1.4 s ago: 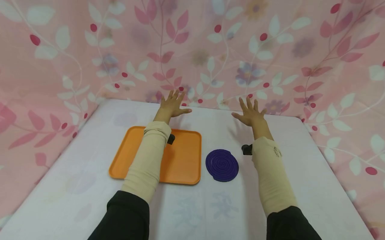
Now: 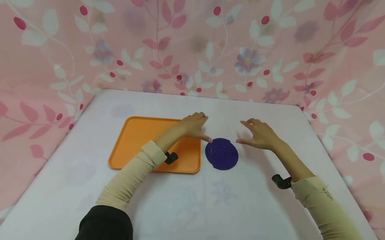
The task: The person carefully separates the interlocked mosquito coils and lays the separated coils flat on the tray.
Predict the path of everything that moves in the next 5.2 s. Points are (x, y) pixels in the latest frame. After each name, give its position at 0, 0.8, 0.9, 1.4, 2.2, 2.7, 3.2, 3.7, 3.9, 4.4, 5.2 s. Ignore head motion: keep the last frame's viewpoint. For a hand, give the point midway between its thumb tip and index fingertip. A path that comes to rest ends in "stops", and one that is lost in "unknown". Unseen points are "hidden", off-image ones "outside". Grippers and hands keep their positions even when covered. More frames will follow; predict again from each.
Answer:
purple spiral mosquito coil: (221, 154) (222, 154) (222, 154) (223, 152) (223, 147) (224, 146) (225, 145) (226, 151) (226, 152) (227, 152) (222, 152)
purple spiral mosquito coil: (222, 154) (223, 154) (223, 154) (223, 152) (224, 148) (225, 146) (228, 148) (231, 151) (231, 151) (233, 152) (239, 154)
left hand: (208, 129) (210, 154) (210, 154) (210, 154) (212, 142) (211, 141) (219, 138) (227, 142) (226, 140) (227, 141) (223, 142)
right hand: (239, 131) (231, 157) (230, 157) (231, 155) (236, 145) (234, 144) (233, 143) (227, 144) (227, 145) (229, 146) (236, 144)

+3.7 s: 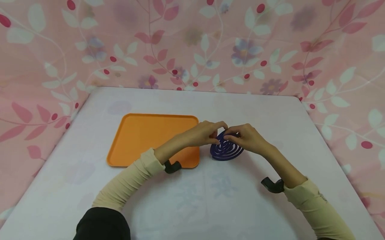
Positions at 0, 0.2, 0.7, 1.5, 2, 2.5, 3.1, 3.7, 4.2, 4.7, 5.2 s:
purple spiral mosquito coil: (223, 146) (223, 146) (223, 147) (219, 146) (213, 145) (211, 139) (210, 133) (193, 125) (165, 130) (162, 137) (160, 138)
purple spiral mosquito coil: (227, 145) (228, 146) (229, 146) (236, 149) (242, 146) (242, 140) (243, 135) (244, 135) (244, 135) (240, 133) (233, 132)
left hand: (223, 137) (222, 135) (224, 136) (220, 137) (218, 134) (215, 128) (210, 123) (188, 124) (160, 136) (158, 149) (155, 149)
right hand: (224, 139) (224, 140) (226, 140) (232, 138) (238, 133) (239, 127) (243, 122) (244, 121) (245, 121) (240, 119) (234, 118)

